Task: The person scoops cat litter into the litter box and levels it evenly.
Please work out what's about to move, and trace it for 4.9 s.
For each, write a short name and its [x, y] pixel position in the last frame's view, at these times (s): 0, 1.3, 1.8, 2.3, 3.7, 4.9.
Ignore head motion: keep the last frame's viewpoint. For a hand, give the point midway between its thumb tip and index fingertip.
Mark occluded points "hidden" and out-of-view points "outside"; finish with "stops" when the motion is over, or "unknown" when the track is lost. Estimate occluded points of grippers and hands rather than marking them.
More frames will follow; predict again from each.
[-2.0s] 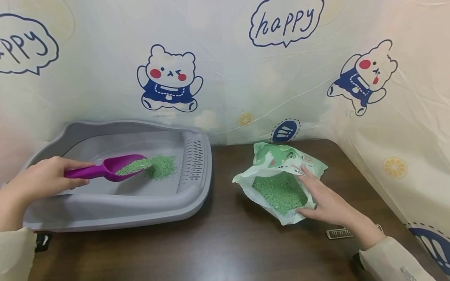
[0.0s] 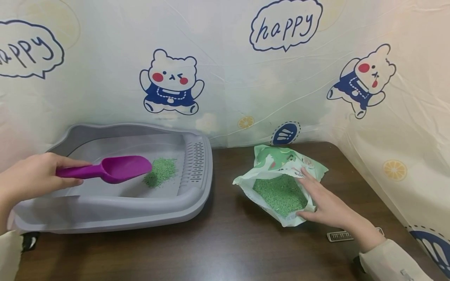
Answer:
purple plastic scoop: [112, 169] [160, 161] [188, 169] [215, 184] [255, 195] [257, 194]
left hand: [81, 178] [126, 175] [152, 184] [180, 194] [225, 198] [231, 200]

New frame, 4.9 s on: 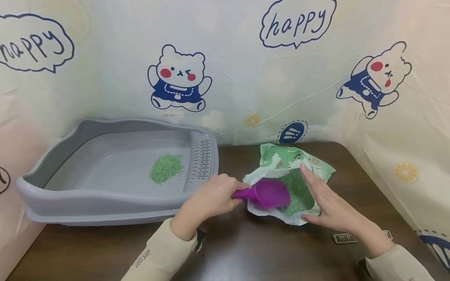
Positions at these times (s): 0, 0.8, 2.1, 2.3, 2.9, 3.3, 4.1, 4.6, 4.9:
purple plastic scoop: [264, 194] [270, 190] [279, 188] [279, 188] [277, 188] [269, 192] [267, 191] [263, 189] [261, 188]
left hand: [237, 198] [248, 195] [262, 193] [262, 193] [259, 193] [250, 199] [239, 199] [234, 198] [231, 196]

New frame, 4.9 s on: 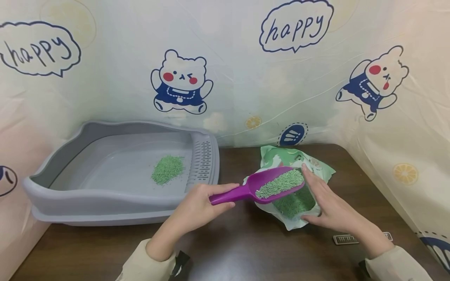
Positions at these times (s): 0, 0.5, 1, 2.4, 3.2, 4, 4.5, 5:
purple plastic scoop: [260, 188] [256, 179] [239, 175] [187, 163] [166, 160] [157, 155] [152, 154] [148, 154]
left hand: [231, 196] [225, 190] [211, 187] [162, 177] [143, 174] [133, 167] [131, 165] [126, 164]

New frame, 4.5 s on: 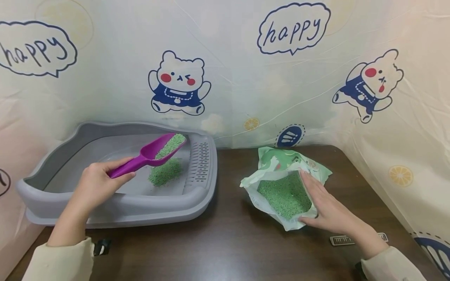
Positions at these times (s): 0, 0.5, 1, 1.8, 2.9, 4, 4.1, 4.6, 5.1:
purple plastic scoop: [149, 155] [146, 156] [143, 157] [142, 159] [139, 161] [134, 162] [132, 164] [129, 162] [130, 161]
left hand: [128, 166] [123, 166] [121, 164] [119, 166] [115, 164] [109, 163] [109, 165] [105, 164] [104, 164]

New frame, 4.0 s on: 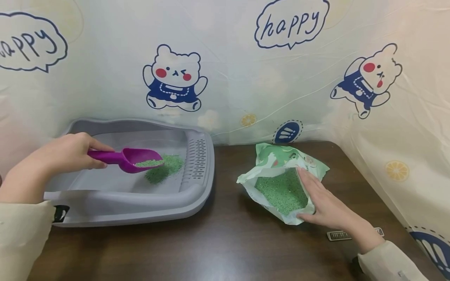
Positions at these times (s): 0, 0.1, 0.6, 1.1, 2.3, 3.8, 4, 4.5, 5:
purple plastic scoop: [129, 160] [127, 162] [124, 160] [125, 159] [167, 144] [226, 161] [229, 162] [233, 164] [233, 169]
left hand: [103, 161] [103, 163] [98, 162] [98, 162] [142, 152] [205, 169] [209, 171] [215, 173] [218, 176]

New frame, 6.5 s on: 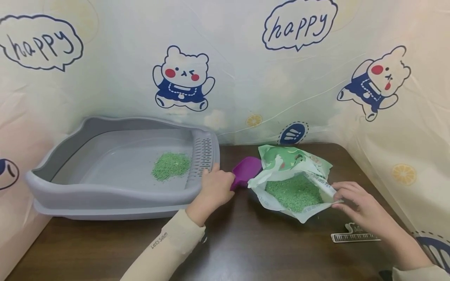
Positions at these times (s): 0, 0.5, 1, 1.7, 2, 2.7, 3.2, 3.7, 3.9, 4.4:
left hand: [226, 189] [247, 184] [248, 189] [246, 186] [249, 187] [243, 182] [243, 178] [254, 179] [251, 178] [249, 177]
right hand: [329, 208] [329, 208] [333, 202] [335, 198] [337, 197] [340, 193] [335, 186] [328, 191] stops

